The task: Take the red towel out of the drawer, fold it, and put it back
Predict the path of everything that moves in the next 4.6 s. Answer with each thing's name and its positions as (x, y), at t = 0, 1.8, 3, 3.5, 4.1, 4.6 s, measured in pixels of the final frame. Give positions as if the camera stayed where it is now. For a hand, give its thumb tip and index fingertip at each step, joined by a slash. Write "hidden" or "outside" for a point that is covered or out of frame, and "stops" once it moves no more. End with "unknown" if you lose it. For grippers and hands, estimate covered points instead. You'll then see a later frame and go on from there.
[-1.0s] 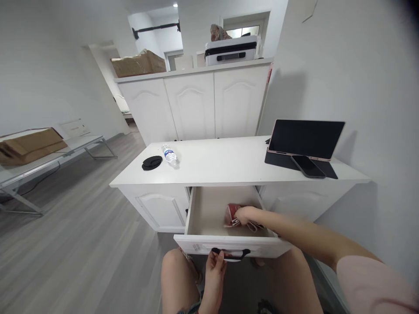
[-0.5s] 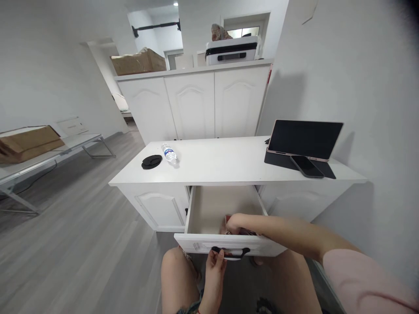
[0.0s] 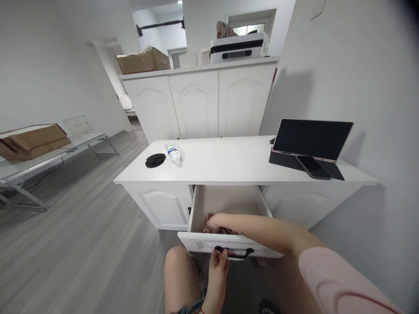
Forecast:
red patterned towel: (212, 227) (222, 209) (267, 221) (237, 215) (202, 223) hidden
white drawer with black handle: (232, 245) hidden (232, 216) stops
right hand: (208, 235)/(211, 235) (227, 225)/(215, 223) (262, 231)/(257, 221) (233, 230)/(223, 220) (198, 235)/(191, 229) unknown

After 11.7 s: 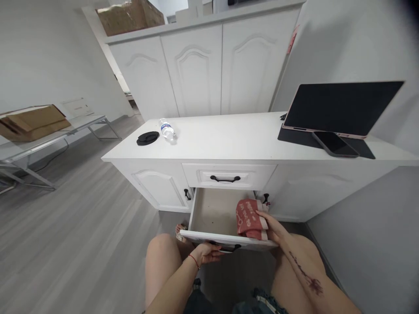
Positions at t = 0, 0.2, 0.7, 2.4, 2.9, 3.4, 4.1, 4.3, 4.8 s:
red patterned towel: (251, 219) (243, 213) (206, 218) (235, 199) (233, 212) (222, 223) (210, 209) (207, 210) (199, 213)
white drawer with black handle: (225, 242) (225, 242) (223, 242) (223, 242) (223, 241) (224, 238) (225, 235) (225, 231) (224, 219)
right hand: (253, 213)/(252, 211) (240, 206)/(241, 206) (211, 229)/(206, 227) (238, 205)/(232, 201) (239, 224)/(233, 220) (227, 235)/(223, 229) (209, 211)/(206, 208) unknown

